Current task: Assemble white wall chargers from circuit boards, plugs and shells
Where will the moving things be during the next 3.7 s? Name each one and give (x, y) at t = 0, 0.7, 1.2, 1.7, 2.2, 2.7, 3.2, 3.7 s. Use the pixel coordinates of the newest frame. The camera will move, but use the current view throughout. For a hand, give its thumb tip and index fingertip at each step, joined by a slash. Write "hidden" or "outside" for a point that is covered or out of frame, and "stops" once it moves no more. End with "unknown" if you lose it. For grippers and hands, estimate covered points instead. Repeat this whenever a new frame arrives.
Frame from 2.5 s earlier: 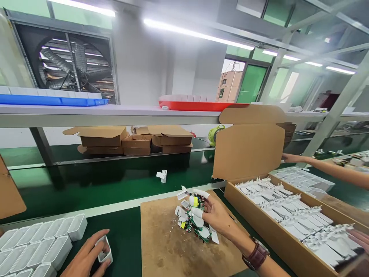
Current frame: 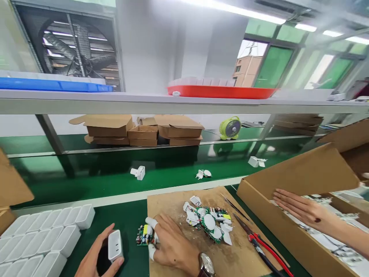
white charger shell: (115, 245) (118, 243) (118, 245) (118, 246) (117, 246) (121, 247) (129, 244) (123, 252)
circuit board with white plug: (146, 235) (131, 240) (132, 241) (130, 241) (129, 241) (130, 243) (122, 243) (119, 240)
left hand: (116, 251)/(113, 226) (119, 252)/(117, 220) (119, 255)/(118, 221) (119, 254)/(119, 221) (119, 256)/(119, 221) (124, 256)/(122, 222) (124, 249)/(123, 221) (112, 236)/(118, 227)
right hand: (155, 250)/(146, 228) (147, 251)/(129, 230) (147, 256)/(130, 242) (148, 256)/(132, 242) (145, 253)/(129, 237) (145, 254)/(130, 244) (131, 270)/(130, 229) (136, 258)/(121, 241)

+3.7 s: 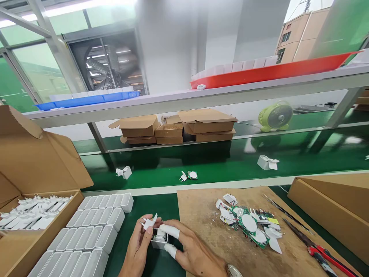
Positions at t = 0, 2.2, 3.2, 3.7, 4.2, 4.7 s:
white charger shell: (159, 240) hidden (158, 232) (153, 239) (163, 240) (162, 231)
left hand: (149, 224)/(153, 218) (153, 211)/(155, 209) (138, 216)/(145, 209) (158, 220)/(161, 221) (152, 224)/(152, 216) (147, 218)/(146, 210)

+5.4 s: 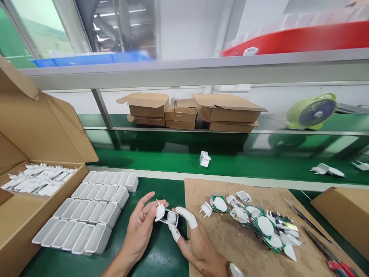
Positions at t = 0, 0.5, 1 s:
circuit board with white plug: (164, 215) (171, 200) hidden
left hand: (156, 204)/(153, 193) (165, 224)/(159, 193) (174, 236)/(169, 204)
right hand: (179, 226)/(174, 210) (175, 217)/(174, 208) (177, 215)/(170, 217)

